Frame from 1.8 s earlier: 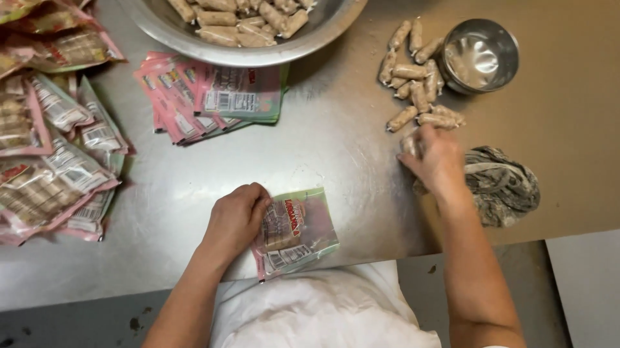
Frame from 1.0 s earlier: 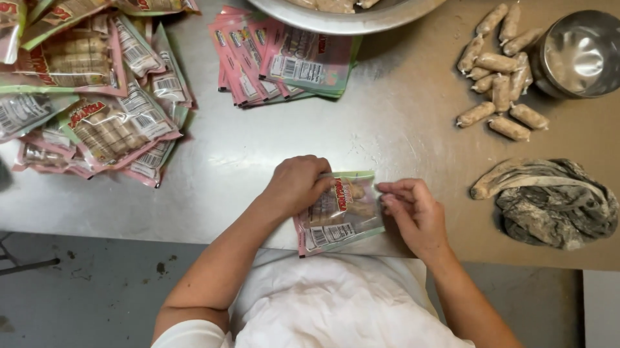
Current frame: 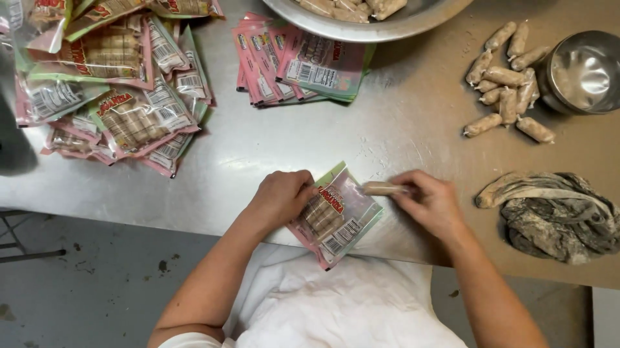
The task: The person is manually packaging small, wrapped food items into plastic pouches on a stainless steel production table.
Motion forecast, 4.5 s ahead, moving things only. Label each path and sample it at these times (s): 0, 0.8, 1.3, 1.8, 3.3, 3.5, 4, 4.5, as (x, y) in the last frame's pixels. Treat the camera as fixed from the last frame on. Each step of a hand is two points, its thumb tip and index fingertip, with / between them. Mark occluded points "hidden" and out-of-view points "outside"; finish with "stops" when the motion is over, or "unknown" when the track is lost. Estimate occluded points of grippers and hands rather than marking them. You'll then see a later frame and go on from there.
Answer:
pink and green plastic pouch: (336, 215) (322, 217) (248, 85) hidden hidden hidden hidden hidden
pink and green plastic pouch: (326, 63) (326, 63) (326, 63) (326, 63) (336, 174) (334, 171) (342, 197) (344, 208)
pair of wrapped sausages: hidden hidden hidden hidden (406, 222) (410, 208) (373, 207) (337, 205)
left hand: (313, 190)/(310, 194) (317, 181)/(315, 182) (239, 76)/(227, 92) (363, 159)/(353, 146) (373, 206)/(358, 193) (364, 195)/(357, 191) (384, 216)/(380, 217) (340, 169)/(334, 173)
right hand: (395, 195)/(393, 181) (345, 218)/(329, 169) (413, 161)/(417, 145) (382, 161)/(377, 146) (409, 229)/(409, 206) (414, 216)/(420, 194) (364, 203)/(360, 182) (356, 222)/(357, 217)

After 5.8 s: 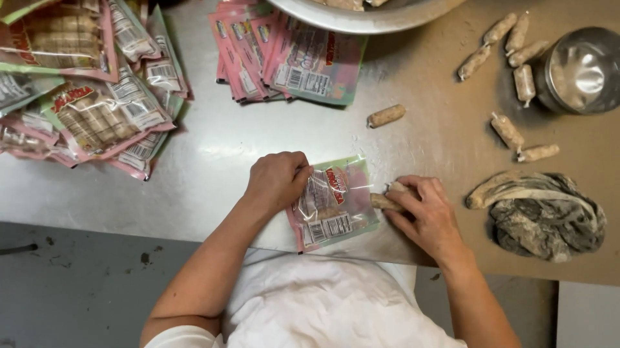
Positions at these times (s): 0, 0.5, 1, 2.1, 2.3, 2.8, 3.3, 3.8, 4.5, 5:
pink and green plastic pouch: (332, 204) (330, 207) (325, 210) (298, 215) (295, 220) outside hidden hidden hidden hidden
pink and green plastic pouch: (318, 64) (318, 64) (318, 64) (318, 64) (318, 64) (318, 64) (318, 64) (319, 62) (322, 172) (329, 170)
pair of wrapped sausages: (389, 197) (352, 189) hidden hidden hidden hidden hidden hidden hidden hidden
wrapped sausage: (387, 116) (387, 116) (387, 116) (305, 186) hidden hidden hidden hidden hidden hidden
pair of wrapped sausages: hidden hidden hidden hidden hidden hidden hidden hidden (390, 224) (367, 205)
left hand: (306, 168)/(302, 175) (307, 170)/(301, 176) (311, 174)/(309, 178) (285, 179)/(283, 184) (285, 179)/(282, 182) outside (319, 105)/(322, 79) (317, 78)/(313, 77) (347, 214)/(342, 205) (356, 202)/(351, 205)
right hand: (389, 209)/(388, 194) (352, 205)/(369, 194) (354, 179)/(340, 161) (302, 207)/(298, 159) (302, 208)/(284, 168) (380, 146)/(377, 136) (456, 108)/(460, 94) (496, 25)/(494, 14) (392, 231)/(388, 209) (372, 218)/(379, 194)

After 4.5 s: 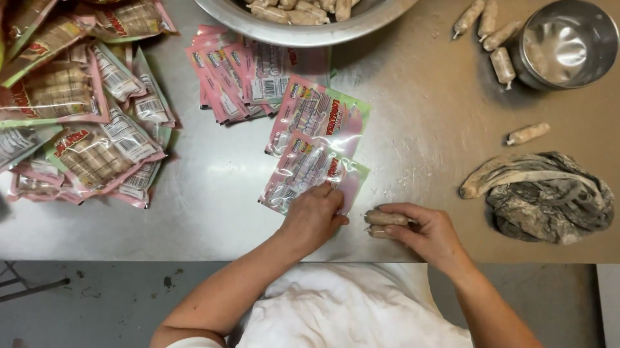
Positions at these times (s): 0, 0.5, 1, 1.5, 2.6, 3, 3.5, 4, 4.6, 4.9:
pink and green plastic pouch: (313, 180) (314, 178) (336, 192) (346, 216) (338, 220) (337, 220) (336, 219) (335, 220) stops
pair of wrapped sausages: (386, 224) (361, 208) (372, 208) (335, 212) hidden hidden hidden hidden hidden hidden
pair of wrapped sausages: hidden hidden hidden hidden hidden (465, 142) (465, 129) (352, 205) hidden hidden
left hand: (343, 219)/(337, 210) (345, 206)/(341, 209) (372, 226)/(369, 225) (338, 179)/(330, 179) (310, 187)/(307, 191) (327, 188)/(323, 183) (321, 185)/(315, 187) (323, 188)/(315, 188) (320, 193)/(312, 194) (312, 194)/(305, 197)
right hand: (387, 230)/(381, 210) (367, 219)/(372, 195) (371, 216)/(377, 196) (347, 230)/(339, 218) (477, 81)/(484, 75) (458, 155)/(462, 144) (472, 147)/(470, 126) (366, 208)/(357, 182) (384, 135)/(383, 129) (451, 26)/(460, 13)

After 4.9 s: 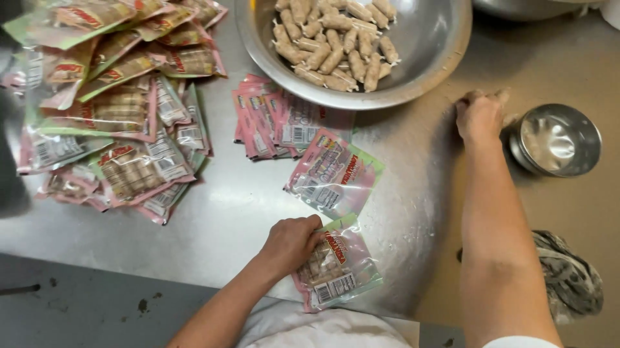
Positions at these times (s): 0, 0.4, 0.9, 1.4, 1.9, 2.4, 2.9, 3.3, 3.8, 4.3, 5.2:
pink and green plastic pouch: (335, 264) (335, 260) (334, 261) (326, 261) outside (76, 6) (76, 6) (76, 6) (76, 6) (76, 6) hidden
stack of empty pouches: (289, 118) (289, 118) (289, 118) (289, 118) (289, 118) (291, 124) (273, 159) (271, 169) stops
large steel bowl: (353, 37) (353, 37) (353, 37) (353, 37) (353, 37) (353, 37) (353, 37) (354, 22) (358, 23) (360, 13) (351, 4)
wrapped sausage: (467, 99) (397, 232) (345, 235) hidden hidden hidden hidden hidden hidden hidden hidden
heap of wrapped sausages: (334, 43) (334, 43) (334, 43) (334, 43) (334, 43) (334, 43) (334, 43) (334, 43) (388, 60) (425, 112) (455, 150)
left hand: (322, 234)/(314, 236) (317, 221)/(316, 220) (322, 224)/(320, 222) (314, 222)/(309, 226) outside (275, 89)/(243, 64) (262, 138)/(255, 119) (277, 45)/(255, 28) (271, 55)/(249, 14) (277, 50)/(254, 2) (279, 57)/(268, 52)
right hand: (458, 104)/(466, 95) (395, 234)/(401, 211) (375, 225)/(364, 214) (336, 255)/(340, 205) (384, 213)/(382, 207) (425, 125)/(426, 114) (469, 111)/(476, 108) (401, 85)/(404, 68) (340, 72)/(348, 71) (415, 73)/(423, 75) (500, 164)/(485, 154)

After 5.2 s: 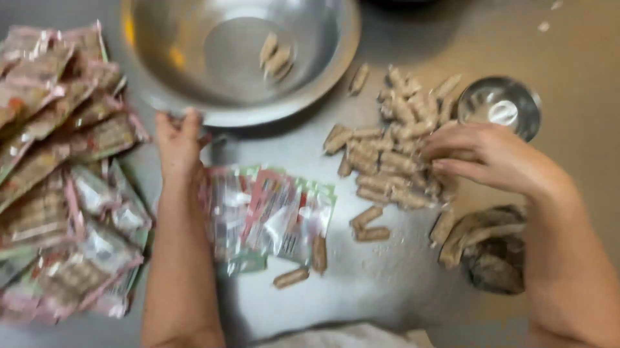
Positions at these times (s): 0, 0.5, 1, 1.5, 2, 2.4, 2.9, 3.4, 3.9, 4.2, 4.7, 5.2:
pink and green plastic pouch: hidden hidden (294, 256) (293, 272) (294, 274) (288, 275) (294, 279) (304, 289) (315, 308) (312, 310) (313, 307) (314, 313)
large steel bowl: (240, 46) (224, 161) stops
pair of wrapped sausages: hidden hidden (418, 232) (375, 297) (348, 306) (342, 284) (318, 289) (293, 294) hidden hidden hidden hidden
pair of wrapped sausages: hidden hidden hidden hidden hidden hidden hidden hidden hidden (403, 208) (356, 295) (313, 309)
left hand: (192, 112)/(180, 109) (286, 254)/(288, 239) (282, 303)/(288, 302) (327, 313)/(316, 303) (316, 306)/(310, 307) (314, 315)/(306, 314) (321, 328)/(317, 334) (293, 263)/(287, 260) (282, 287)/(281, 286) (270, 300)/(271, 298) (288, 282)/(288, 285) (294, 294)/(292, 295)
right hand: (436, 166)/(422, 157) (313, 269)/(317, 264) (422, 238)/(422, 219) (376, 309)/(370, 277) (360, 313)/(359, 290) (356, 284)/(356, 268) (317, 307)/(312, 283) (306, 323)/(302, 307) (380, 265)/(375, 260) (396, 218)/(405, 214) (364, 300)/(360, 276) (345, 293)/(340, 261)

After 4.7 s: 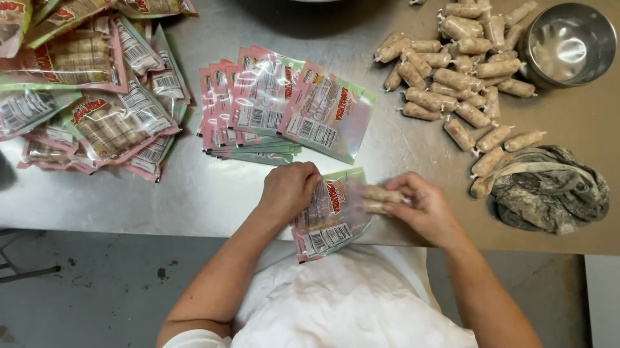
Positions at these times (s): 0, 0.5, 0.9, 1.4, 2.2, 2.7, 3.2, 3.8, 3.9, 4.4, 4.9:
pink and green plastic pouch: (327, 112) (327, 112) (327, 112) (327, 112) (327, 112) (329, 113) (328, 114) (358, 189) (353, 206) (348, 214) (348, 203)
pink and green plastic pouch: (330, 215) (332, 217) (330, 214) (321, 220) (273, 126) (177, 12) stops
pair of wrapped sausages: (381, 200) (338, 202) hidden hidden hidden hidden hidden hidden hidden hidden hidden
wrapped sausage: (460, 135) (460, 135) (455, 130) (324, 188) hidden hidden hidden hidden hidden hidden hidden
pair of wrapped sausages: hidden hidden hidden hidden hidden hidden (400, 176) (377, 201) (336, 195) (341, 213) (344, 203)
left hand: (316, 175)/(315, 181) (322, 186)/(318, 189) (314, 184)/(306, 192) (301, 183)/(298, 185) (232, 119)/(233, 115) (324, 131)/(323, 131) (351, 135)/(345, 133) (393, 211)/(379, 215) (396, 227)/(386, 230) (362, 179)/(357, 177) (346, 175)/(340, 176)
right hand: (387, 205)/(388, 182) (376, 187)/(371, 165) (456, 140)/(468, 126) (330, 188)/(328, 178) (388, 144)/(392, 110) (453, 105)/(454, 94) (396, 185)/(388, 159) (377, 211)/(382, 195) (369, 211)/(374, 195) (345, 223)/(345, 224) (353, 213)/(352, 200)

